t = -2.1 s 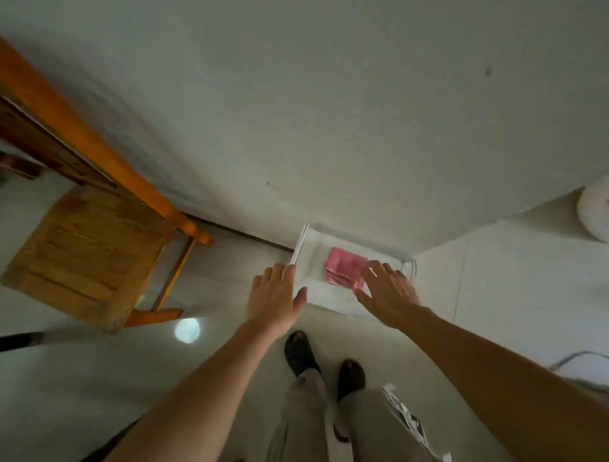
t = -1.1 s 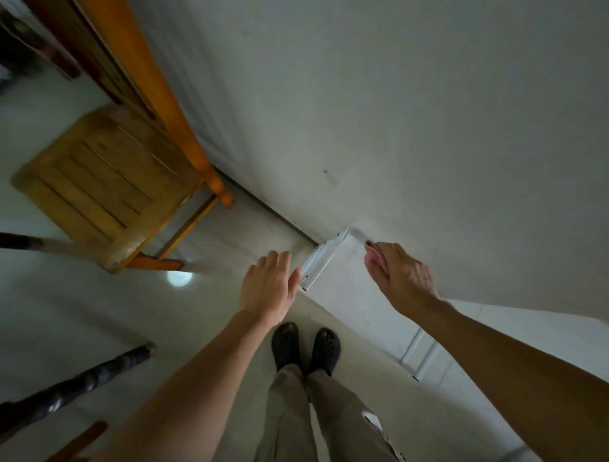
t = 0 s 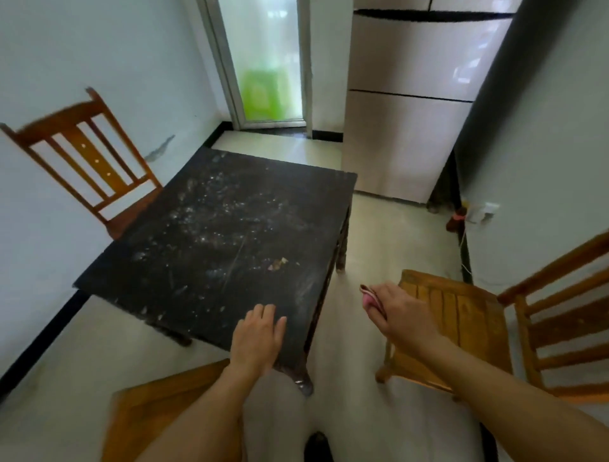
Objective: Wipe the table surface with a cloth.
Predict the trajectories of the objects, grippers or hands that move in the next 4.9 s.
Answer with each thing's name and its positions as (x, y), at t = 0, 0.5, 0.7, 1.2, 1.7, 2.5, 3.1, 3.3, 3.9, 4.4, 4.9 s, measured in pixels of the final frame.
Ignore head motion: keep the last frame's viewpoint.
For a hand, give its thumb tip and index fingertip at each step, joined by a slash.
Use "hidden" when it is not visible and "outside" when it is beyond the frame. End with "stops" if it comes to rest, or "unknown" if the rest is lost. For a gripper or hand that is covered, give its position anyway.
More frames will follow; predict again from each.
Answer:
pink cloth: (371, 300) (283, 324) (289, 363) (240, 272) (219, 299) (182, 268) (160, 262) (177, 344) (162, 265) (153, 229) (128, 264)
left hand: (285, 313)/(277, 302) (237, 333)/(226, 332) (233, 333)/(218, 335) (231, 348)/(223, 348) (218, 358)/(225, 355) (222, 340)/(232, 346) (224, 340)/(233, 343) (223, 339)/(233, 343) (194, 318)/(183, 331) (171, 313)/(174, 325) (171, 312)/(175, 323)
right hand: (365, 297)/(369, 296) (282, 321)/(274, 312) (298, 357)/(281, 350) (245, 268)/(237, 266) (225, 298)/(215, 299) (188, 258)/(178, 263) (167, 256)/(160, 259) (182, 325)/(171, 335) (167, 259)/(159, 261) (158, 225)/(153, 228) (136, 256)/(127, 264)

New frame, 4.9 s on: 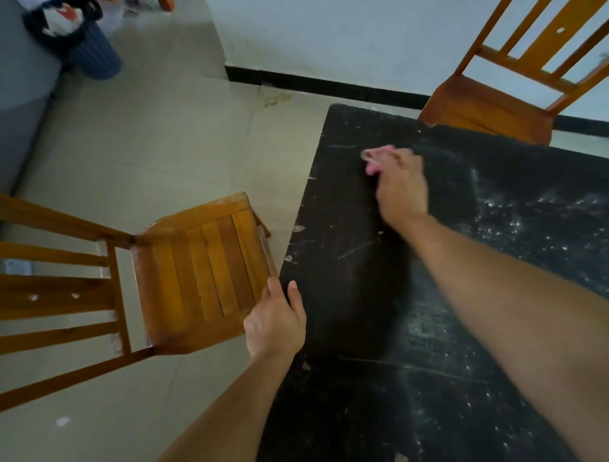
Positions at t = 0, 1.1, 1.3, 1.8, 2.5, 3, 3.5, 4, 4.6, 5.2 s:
pink cloth: (376, 159) (308, 108) (397, 104) (411, 225) (466, 424) outside outside (440, 357) (467, 265) (518, 193)
left hand: (291, 281)/(283, 283) (292, 281)/(286, 283) (293, 281)/(287, 285) (293, 281)/(286, 292) (297, 348)/(279, 314) (306, 361)/(292, 327) (334, 323)/(324, 288) (340, 302)/(328, 271) stops
right hand: (387, 174)/(370, 167) (317, 125)/(311, 104) (398, 125)/(405, 94) (422, 243)/(420, 211) (473, 455)/(457, 430) outside outside (462, 385)/(451, 348) (493, 288)/(477, 256) (536, 211)/(515, 198)

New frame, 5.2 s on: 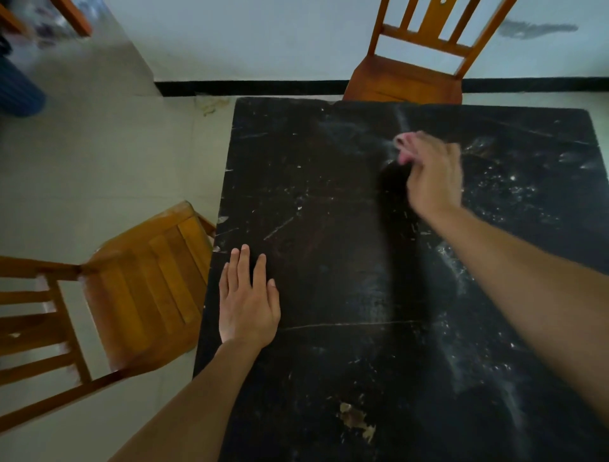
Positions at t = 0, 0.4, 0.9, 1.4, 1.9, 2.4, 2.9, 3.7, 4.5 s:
pink cloth: (405, 148) (383, 151) (278, 140) (412, 127) (369, 448) (584, 419) (580, 400) outside outside
left hand: (271, 276)/(258, 251) (271, 275)/(259, 250) (270, 279)/(259, 260) (271, 279)/(260, 261) (290, 304)/(280, 275) (347, 394)/(342, 355) (343, 391)/(340, 356) (402, 341)/(386, 311) (405, 342)/(383, 311)
right hand: (422, 161)/(404, 153) (400, 166)/(380, 155) (296, 150)/(277, 135) (418, 137)/(405, 136) outside/(368, 445) (602, 461)/(589, 415) (584, 429)/(583, 389) outside outside

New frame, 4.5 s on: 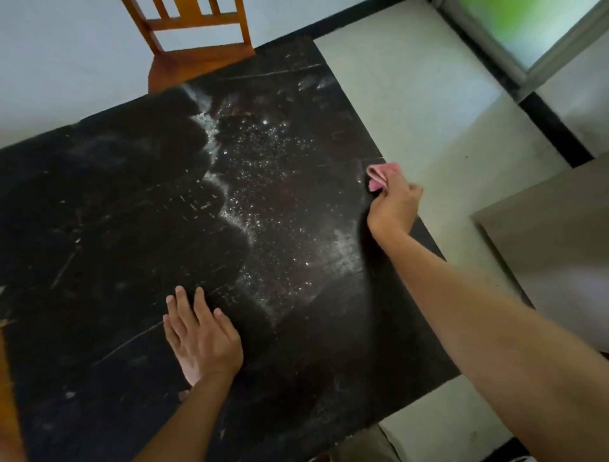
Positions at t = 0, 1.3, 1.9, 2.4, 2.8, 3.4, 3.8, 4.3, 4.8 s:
pink cloth: (382, 176) (370, 254) (318, 273) (284, 176) (280, 362) (226, 277) (244, 176) (212, 198) (172, 239)
left hand: (215, 310)/(195, 293) (214, 312)/(196, 296) (214, 312)/(199, 295) (208, 314)/(187, 299) (177, 360)/(147, 352) (176, 360)/(148, 351) (176, 360)/(149, 349) (173, 362)/(153, 351) (110, 247)/(87, 232)
right hand: (388, 195)/(376, 178) (363, 268)/(368, 250) (338, 278)/(319, 256) (307, 176)/(286, 178) (312, 372)/(273, 363) (251, 273)/(215, 264) (266, 176)/(248, 187) (238, 209)/(209, 198) (191, 253)/(169, 235)

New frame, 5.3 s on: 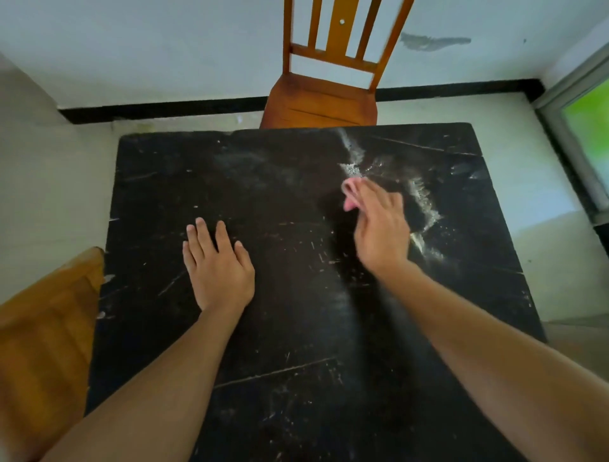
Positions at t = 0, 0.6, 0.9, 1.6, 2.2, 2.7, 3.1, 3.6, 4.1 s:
pink cloth: (352, 192) (388, 152) (303, 163) (303, 134) (402, 156) (468, 210) (478, 371) (491, 284) (528, 171)
left hand: (235, 245)/(214, 226) (235, 245)/(214, 227) (234, 245)/(214, 226) (233, 246)/(214, 227) (235, 243)/(215, 223) (239, 247)/(222, 228) (402, 300)/(388, 273) (404, 295)/(389, 271) (420, 290)/(389, 270)
right hand: (370, 208)/(351, 189) (400, 168)/(383, 154) (316, 179)/(308, 153) (312, 150)/(308, 124) (411, 171)/(399, 157) (485, 228)/(461, 218) (485, 393)/(469, 360) (516, 295)/(489, 272) (554, 177)/(526, 167)

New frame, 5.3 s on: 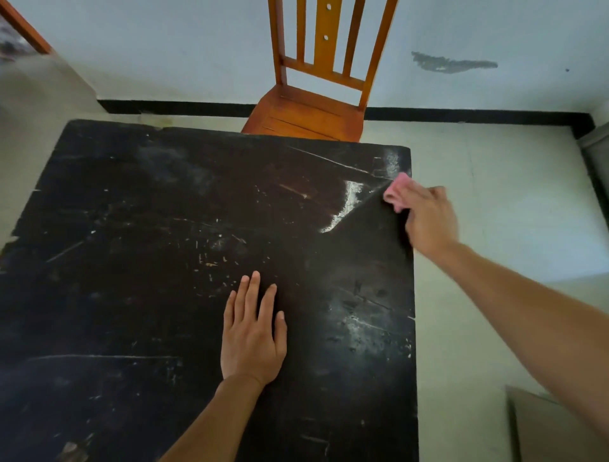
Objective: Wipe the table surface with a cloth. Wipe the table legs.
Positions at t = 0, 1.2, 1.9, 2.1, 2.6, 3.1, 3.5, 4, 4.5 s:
pink cloth: (399, 192) (326, 192) (421, 173) (423, 147) (282, 195) (408, 112) (379, 178) (444, 347) (234, 383)
left hand: (278, 311)/(269, 287) (249, 239)/(235, 220) (248, 237)/(233, 218) (248, 237)/(233, 218) (212, 250)/(200, 231) (212, 249)/(200, 231) (212, 249)/(201, 230) (191, 286)/(193, 269) outside
right hand: (422, 202)/(396, 192) (339, 207)/(325, 183) (426, 164)/(424, 167) (435, 156)/(423, 154) (298, 214)/(276, 194) (413, 117)/(402, 104) (393, 198)/(377, 173) (455, 364)/(442, 335) (246, 404)/(233, 368)

